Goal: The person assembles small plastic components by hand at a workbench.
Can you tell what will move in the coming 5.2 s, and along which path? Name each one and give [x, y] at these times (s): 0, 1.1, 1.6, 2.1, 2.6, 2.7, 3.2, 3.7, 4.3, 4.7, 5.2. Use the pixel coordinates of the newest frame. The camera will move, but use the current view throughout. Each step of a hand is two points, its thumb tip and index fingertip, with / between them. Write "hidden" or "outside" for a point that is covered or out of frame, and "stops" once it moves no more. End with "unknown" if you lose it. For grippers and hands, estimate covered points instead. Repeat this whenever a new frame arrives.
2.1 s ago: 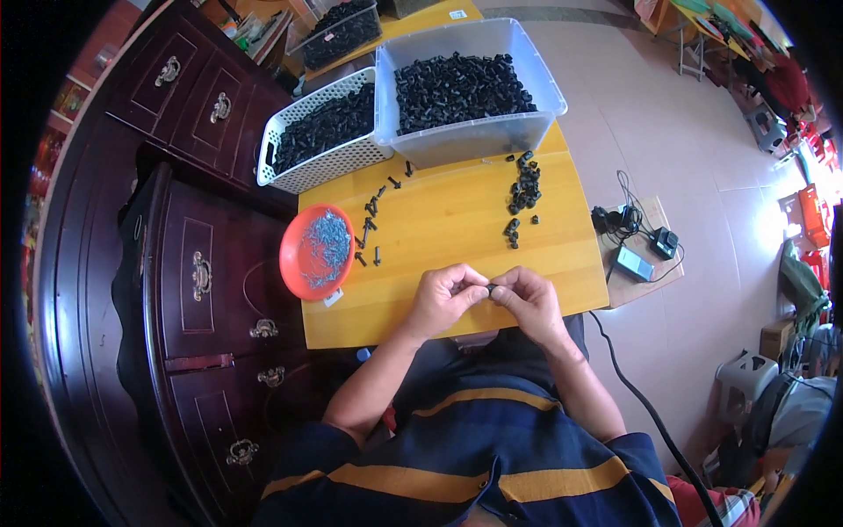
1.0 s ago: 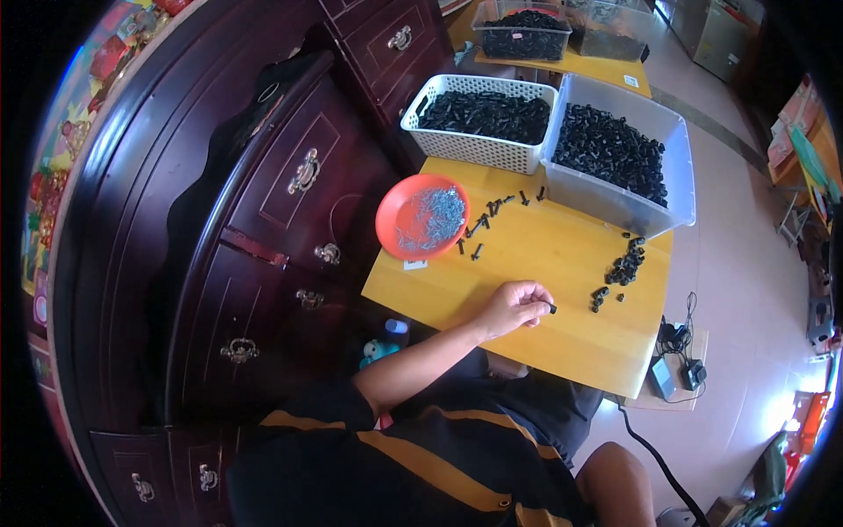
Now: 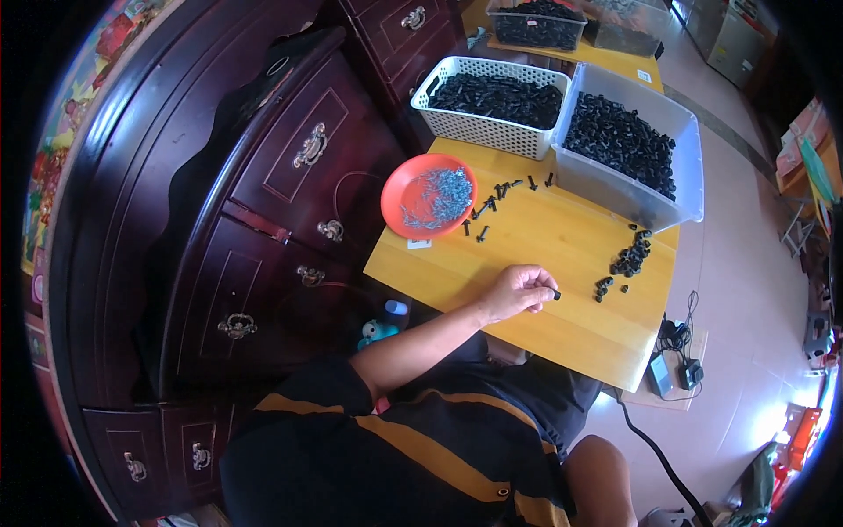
small black plastic component: [556, 295] [548, 305] [556, 311] [557, 311] [545, 307] [535, 297] hidden hidden hidden hidden hidden
small black plastic component: hidden hidden hidden hidden hidden hidden [619, 285] [610, 312] [621, 307] [613, 305] [612, 310]
left hand: [554, 294]/[553, 293] [544, 299]/[552, 296] [551, 321]/[566, 298] [556, 319]/[568, 301] [545, 319]/[549, 303] [537, 306]/[538, 294] [498, 108]/[499, 82] [601, 232]/[612, 218] [593, 241]/[591, 242] [607, 290]/[614, 288] [609, 302]/[613, 302]
right hand: outside [569, 326]/[559, 329] [558, 316]/[535, 326] [587, 318]/[556, 313] [612, 303]/[617, 284] [613, 299]/[615, 278] [616, 292]/[619, 286] [608, 315]/[613, 313] [620, 311]/[626, 301] [614, 312]/[617, 305] [608, 313]/[614, 306]

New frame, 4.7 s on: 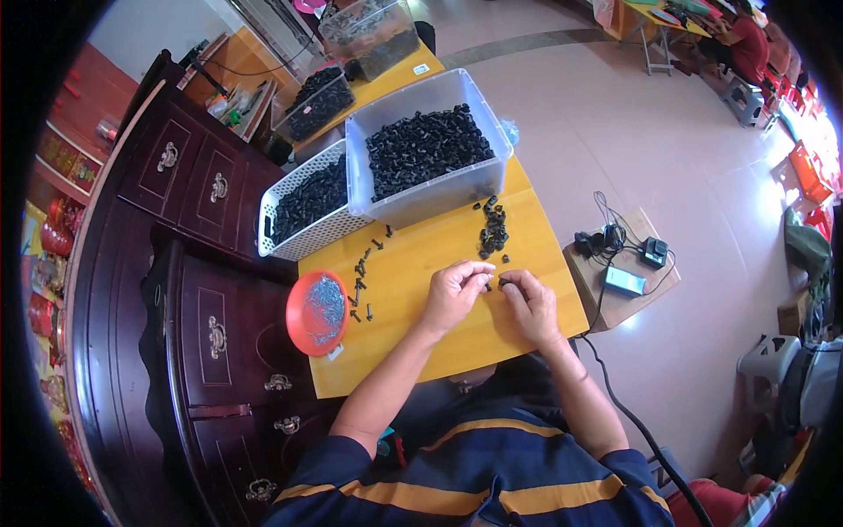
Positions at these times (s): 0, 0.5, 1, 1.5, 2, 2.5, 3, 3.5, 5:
small black plastic component: [503, 282] [505, 286] [522, 277] [509, 293] [494, 320] [507, 309] [511, 306] [481, 326] [472, 337]
small black plastic insert: hidden hidden hidden hidden [477, 279] [478, 277] [473, 301] [467, 328] [465, 340]
left hand: [485, 277]/[490, 270] [496, 283]/[499, 280] [493, 288]/[496, 283] [496, 295]/[497, 282] [488, 323]/[488, 307] [478, 293]/[479, 273] [460, 294]/[461, 288] [466, 332]/[466, 323] [465, 343]/[463, 339]
right hand: [509, 286]/[507, 278] [503, 292]/[504, 282] [524, 278]/[523, 272] [516, 292]/[512, 287] [498, 321]/[496, 315] [513, 308]/[507, 307] [519, 304]/[513, 302] [489, 325]/[486, 322] [479, 339]/[478, 335]

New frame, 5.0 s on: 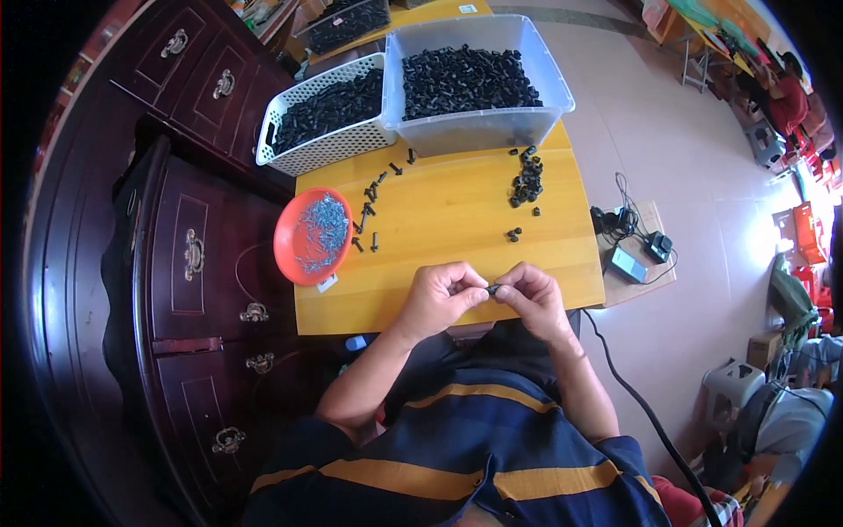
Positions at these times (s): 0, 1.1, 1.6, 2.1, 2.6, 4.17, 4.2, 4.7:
small black plastic component: [494, 289] [476, 280] [438, 274] [431, 291] [430, 291] hidden hidden hidden
left hand: [485, 294]/[484, 289] [476, 282]/[479, 262] [446, 283]/[442, 260] [439, 300]/[437, 278] [437, 298]/[435, 277] [316, 248]/[304, 227] [313, 244]/[302, 225] [305, 228]/[307, 205]
right hand: [501, 291]/[500, 287] [495, 272]/[485, 277] [486, 283]/[494, 248] unknown

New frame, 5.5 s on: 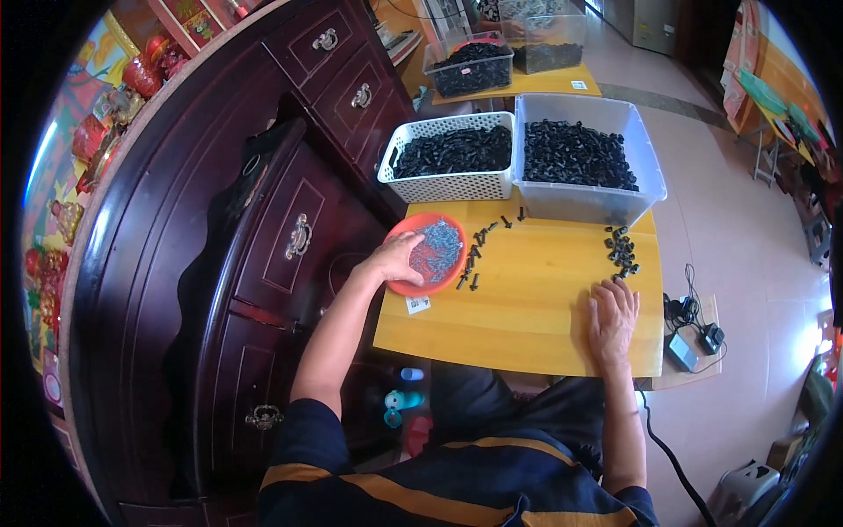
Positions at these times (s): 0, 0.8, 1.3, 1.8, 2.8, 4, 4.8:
pinch of metal pins: hidden [411, 264] [425, 245] [549, 250] [567, 226] stops
left hand: [420, 283]/[421, 235] [414, 270]/[417, 260] [424, 250]/[429, 241] [541, 259]/[542, 239] [541, 246]/[544, 228] [400, 252]/[400, 239] [537, 252]/[534, 235]
right hand: [596, 302]/[599, 290] [594, 303]/[598, 292] [594, 303]/[599, 292] [566, 324]/[571, 305] stops

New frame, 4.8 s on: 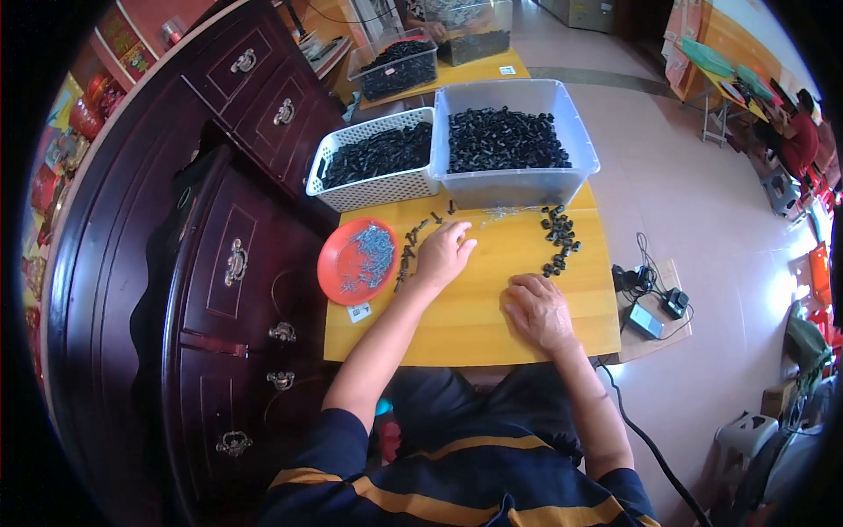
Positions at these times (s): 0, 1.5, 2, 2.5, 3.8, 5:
small black plastic component: hidden [576, 246] [580, 244] [546, 290] [545, 302] [533, 300]
left hand: [473, 243]/[468, 227] [465, 268]/[465, 261] [469, 265]/[469, 262] [471, 268]/[469, 264] [528, 296]/[529, 296] [525, 295]/[527, 293]
right hand: [512, 307]/[514, 291] [582, 257]/[583, 241] [581, 246]/[585, 244] [550, 292]/[550, 287] [538, 307]/[539, 300] [532, 305]/[532, 297]

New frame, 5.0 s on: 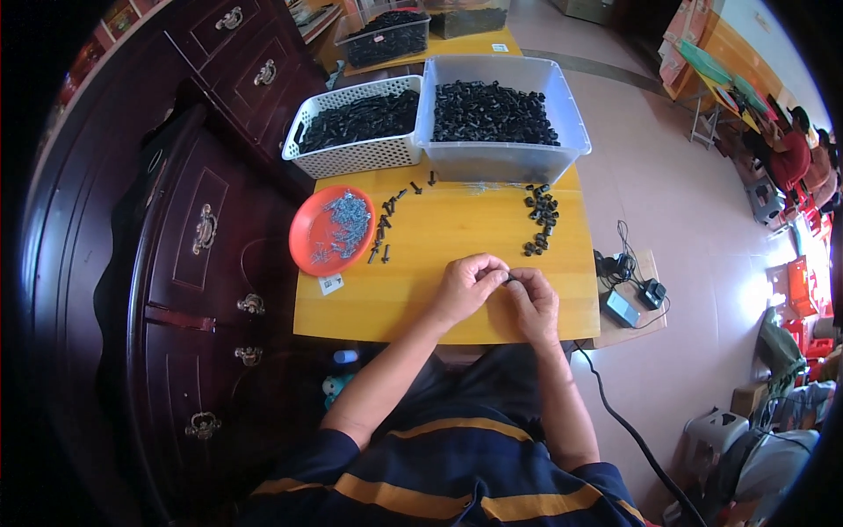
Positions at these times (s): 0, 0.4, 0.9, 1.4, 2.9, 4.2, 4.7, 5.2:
small black plastic component: [511, 278] [521, 277] [548, 274] [537, 277] [521, 286] [472, 271] [408, 252] hidden
left hand: [503, 273]/[505, 271] [518, 278]/[523, 267] [519, 258]/[524, 245] [514, 257]/[514, 257] [515, 287]/[516, 284] [474, 282]/[475, 265] [404, 263]/[412, 250] [458, 242]/[462, 232]
right hand: [510, 283]/[511, 275] [520, 280]/[520, 272] [551, 278]/[551, 270] [540, 282]/[539, 272] [523, 288]/[524, 287] [539, 271]/[529, 273] [544, 270]/[542, 272] [541, 271]/[546, 261]

